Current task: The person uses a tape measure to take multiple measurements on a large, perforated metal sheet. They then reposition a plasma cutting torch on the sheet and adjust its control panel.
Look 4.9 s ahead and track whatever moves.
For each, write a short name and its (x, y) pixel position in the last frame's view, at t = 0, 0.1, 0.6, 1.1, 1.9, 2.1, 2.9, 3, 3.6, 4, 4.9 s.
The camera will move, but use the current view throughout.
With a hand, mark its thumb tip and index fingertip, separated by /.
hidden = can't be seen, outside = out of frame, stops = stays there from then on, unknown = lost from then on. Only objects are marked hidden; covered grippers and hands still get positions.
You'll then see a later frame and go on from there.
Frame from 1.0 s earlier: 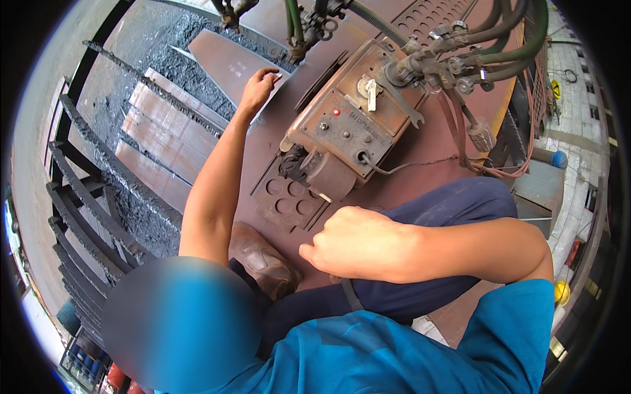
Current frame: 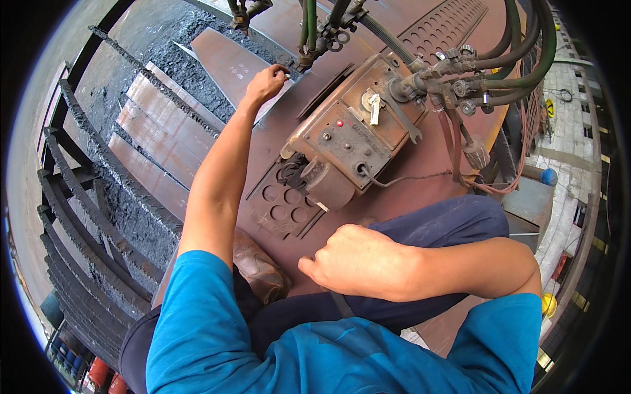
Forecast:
small white lighter: (285, 75) (287, 76) (275, 69) (289, 71) (275, 63) (292, 59) (444, 57) (440, 66) hidden hidden hidden
left hand: (282, 72)/(285, 71) (284, 72)/(288, 74) (276, 67)/(275, 66) (287, 68)/(282, 69) (266, 65)/(260, 65) (177, 77)/(175, 81) (447, 51)/(433, 50) (453, 66)/(439, 68) (478, 88)/(459, 82) (477, 86)/(457, 84) (478, 82)/(464, 88)
right hand: (329, 278)/(327, 262) (329, 278)/(328, 263) (330, 278)/(332, 265) (331, 282)/(331, 264) (333, 280)/(334, 269) (347, 279)/(345, 271) (526, 109)/(512, 110) (505, 106)/(486, 107) (499, 96)/(481, 83) (499, 93)/(480, 79) (503, 93)/(478, 77)

